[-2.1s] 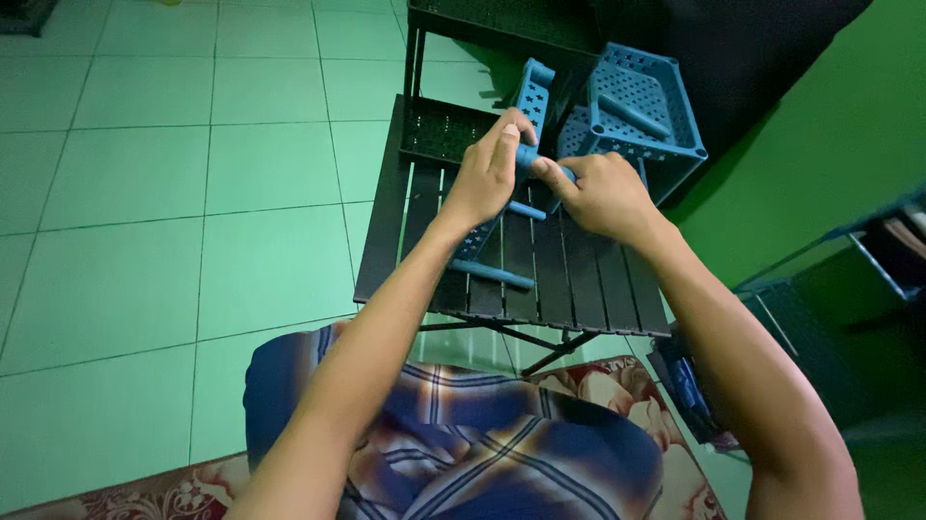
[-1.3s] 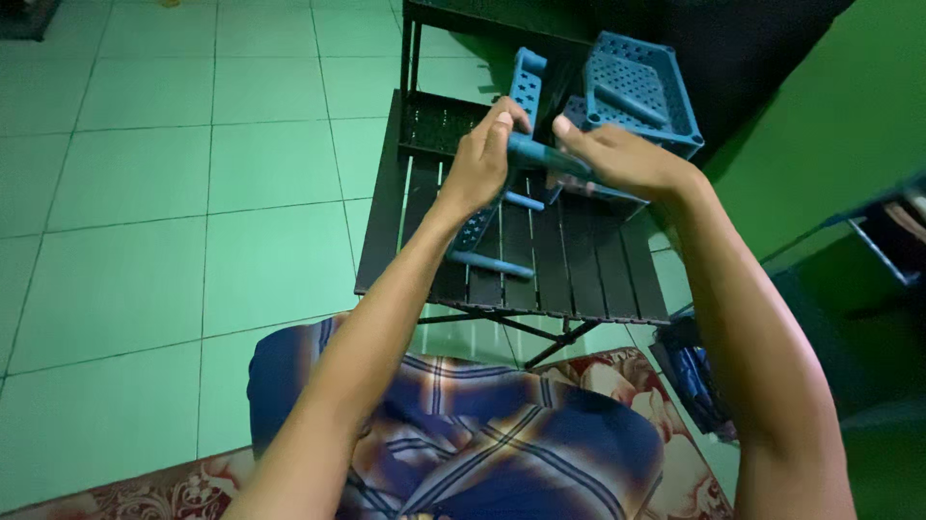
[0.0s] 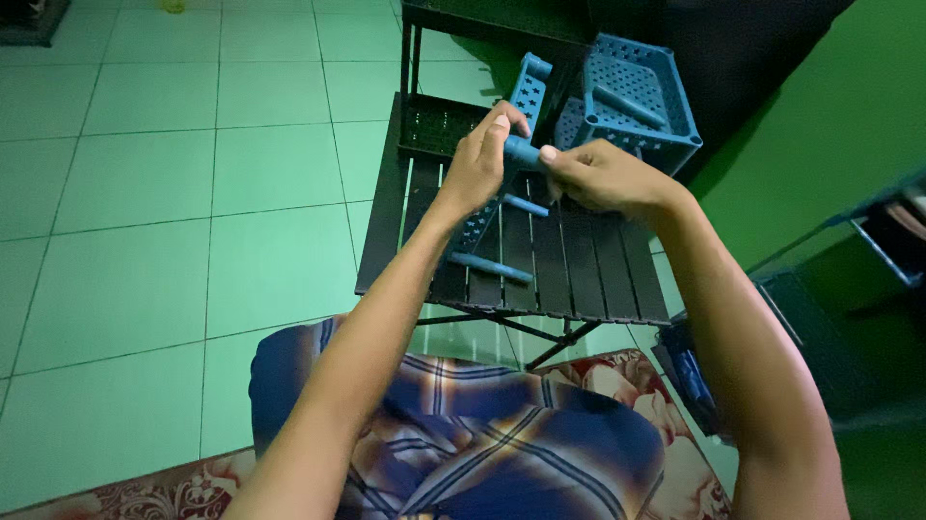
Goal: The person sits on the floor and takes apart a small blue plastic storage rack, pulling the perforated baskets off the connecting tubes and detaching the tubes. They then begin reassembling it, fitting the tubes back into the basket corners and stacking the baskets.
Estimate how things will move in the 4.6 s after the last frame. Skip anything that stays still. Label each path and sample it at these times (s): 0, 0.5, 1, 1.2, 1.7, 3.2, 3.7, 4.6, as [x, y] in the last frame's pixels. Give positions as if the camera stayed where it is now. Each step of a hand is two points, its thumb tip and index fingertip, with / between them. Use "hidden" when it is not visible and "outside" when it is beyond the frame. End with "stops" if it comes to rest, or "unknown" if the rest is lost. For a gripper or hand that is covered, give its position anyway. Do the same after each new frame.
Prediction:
right hand: [544, 154]/[560, 205] [535, 176]/[579, 172] [557, 161]/[565, 205] [555, 173]/[568, 192] [562, 168]/[569, 157] [549, 178]/[568, 161] [550, 184]/[572, 172] [548, 174]/[563, 152]

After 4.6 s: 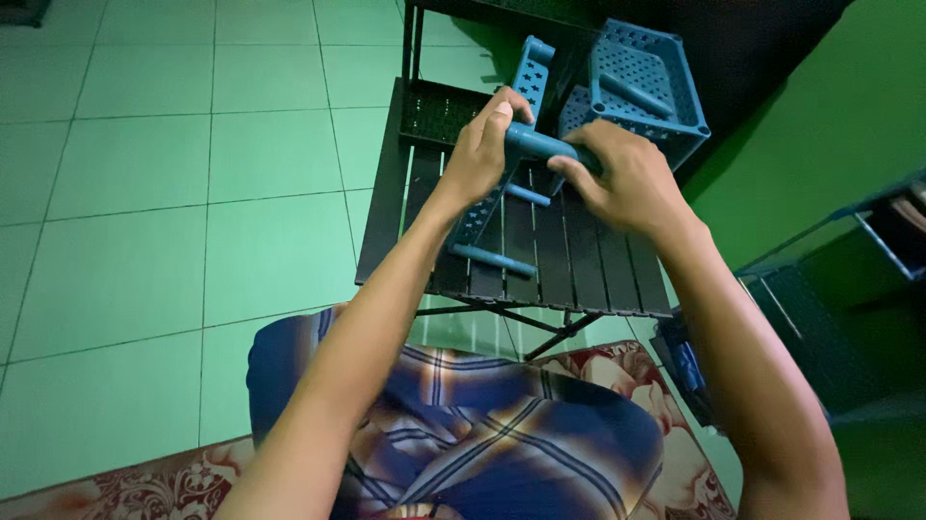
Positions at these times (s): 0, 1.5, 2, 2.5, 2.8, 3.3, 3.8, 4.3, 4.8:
blue perforated basket: [502, 146] [503, 147] [503, 147] [503, 147] [506, 147] [510, 139] [513, 142] [527, 204] [518, 216]
blue plastic tube: [561, 150] [561, 150] [562, 152] [564, 154] [644, 129] [629, 89] [626, 100] stops
blue plastic tube: [527, 195] [527, 195] [527, 196] [529, 195] [529, 192] [536, 175] [539, 178] [577, 154] [615, 130]
blue plastic tube: [499, 260] [499, 260] [499, 260] [501, 260] [502, 259] [509, 245] [511, 249] [538, 187] [564, 125]
left hand: [504, 104]/[525, 120] [504, 107]/[526, 121] [505, 105]/[526, 120] [504, 107]/[525, 121] [502, 110]/[523, 125] [497, 114]/[517, 128] [500, 126]/[520, 139] [511, 297]/[533, 279] [446, 335]/[470, 335]
right hand: [552, 163]/[568, 140] [548, 163]/[564, 141] [548, 163]/[570, 141] [549, 172]/[569, 141] [657, 137]/[656, 120] [644, 90]/[644, 72] [629, 122]/[628, 118] [597, 125]/[542, 166] [573, 166]/[566, 179]

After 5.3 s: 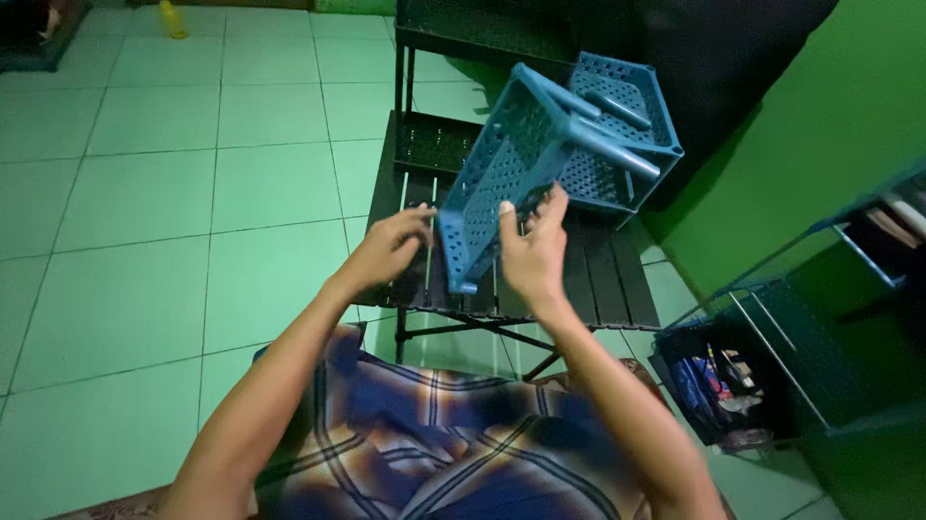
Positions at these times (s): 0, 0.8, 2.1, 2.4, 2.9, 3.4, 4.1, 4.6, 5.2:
blue perforated basket: [502, 181] [504, 182] [487, 178] [483, 177] [483, 178] [493, 179] [492, 177] [482, 175] [481, 173]
blue plastic tube: [615, 150] [575, 196] [546, 178] [544, 176] [539, 174] [547, 187] [558, 186] [545, 176] [542, 176]
blue plastic tube: [563, 95] [576, 109] [555, 103] [550, 99] [551, 101] [566, 113] [562, 108] [552, 99] [552, 99]
left hand: [419, 240]/[436, 236] [521, 122]/[537, 96] [492, 140]/[516, 143] [489, 137]/[512, 144] [485, 139]/[507, 148] [500, 146]/[518, 156] [501, 142]/[518, 151] [484, 139]/[506, 147] [483, 139]/[505, 147]
right hand: [504, 204]/[545, 174] [473, 229]/[523, 195] [523, 151]/[552, 199] [535, 153]/[553, 182] [536, 152]/[550, 175] [525, 162]/[541, 221] [558, 137]/[554, 198] [528, 179]/[547, 184] [532, 174]/[541, 187]

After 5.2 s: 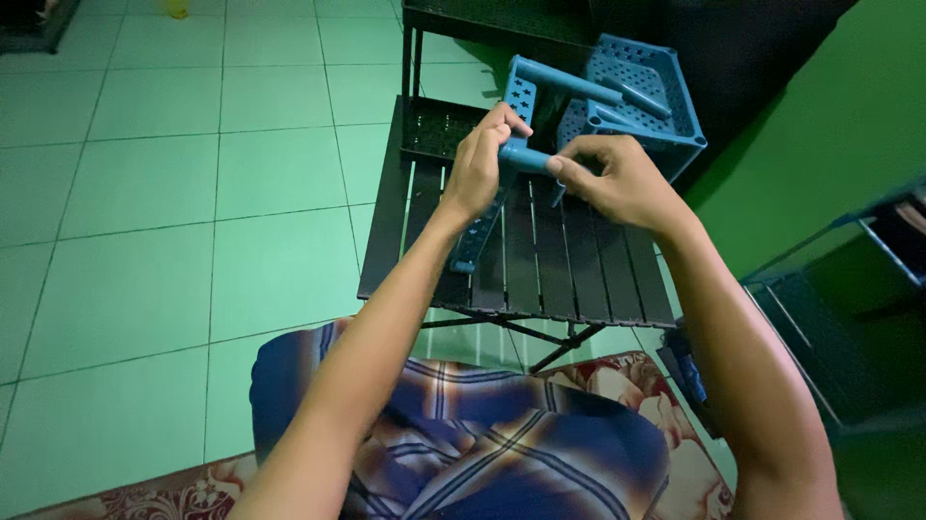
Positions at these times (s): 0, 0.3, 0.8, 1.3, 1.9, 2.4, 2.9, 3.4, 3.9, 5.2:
right hand: [549, 166]/[558, 178] [548, 182]/[565, 166] [553, 176]/[561, 168] [539, 181]/[560, 151] [534, 172]/[555, 159] [530, 156]/[540, 176] [533, 156]/[547, 161] [521, 172]/[550, 164] [542, 178]/[563, 165] [527, 165]/[550, 181]

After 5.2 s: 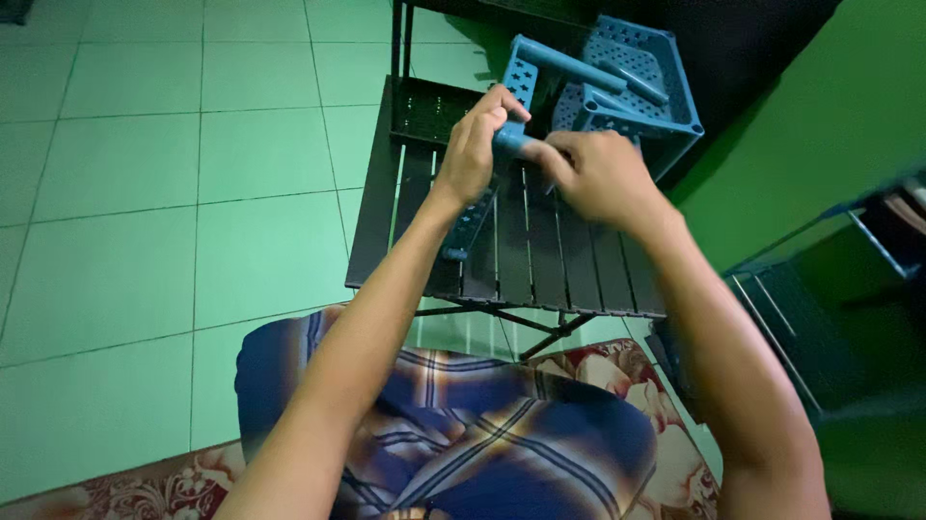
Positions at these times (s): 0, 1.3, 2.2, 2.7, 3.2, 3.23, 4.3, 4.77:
blue perforated basket: [492, 149] [499, 151] [504, 138] [488, 134] [508, 176] [509, 180] [493, 205] [494, 208]
blue plastic tube: [553, 156] [560, 160] [647, 86] [629, 82] hidden hidden [631, 87] [631, 87]
blue plastic tube: [574, 68] [584, 74] [581, 65] [563, 51] [585, 92] [586, 96] [572, 122] [573, 120]
left hand: [493, 109]/[517, 119] [505, 115]/[526, 126] [500, 124]/[525, 133] [470, 122]/[502, 131] [508, 155]/[536, 158] [512, 158]/[540, 160] [521, 117]/[536, 77] [521, 116]/[530, 72]
right hand: [520, 152]/[543, 168] [535, 174]/[570, 139] [657, 105]/[663, 76] [651, 83]/[641, 67] [594, 72]/[599, 96] [589, 75]/[595, 101] [567, 93]/[592, 156] [550, 126]/[589, 136]

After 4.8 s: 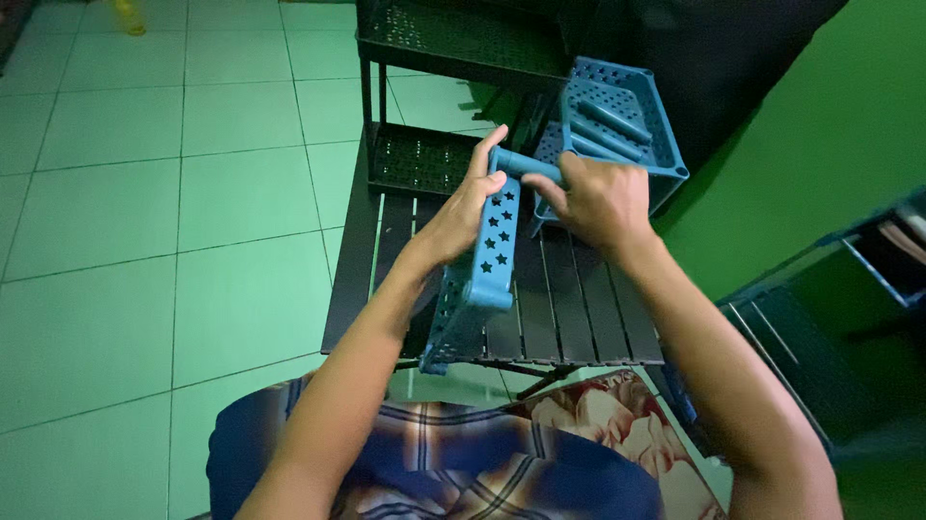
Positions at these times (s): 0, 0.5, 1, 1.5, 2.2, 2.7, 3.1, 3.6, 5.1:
right hand: [527, 180]/[567, 186] [550, 159]/[558, 224] [537, 170]/[554, 180] [537, 182]/[558, 182] [537, 192]/[557, 177] [537, 192]/[561, 172] [540, 196]/[567, 174] [538, 189]/[549, 159] [532, 180]/[543, 149]

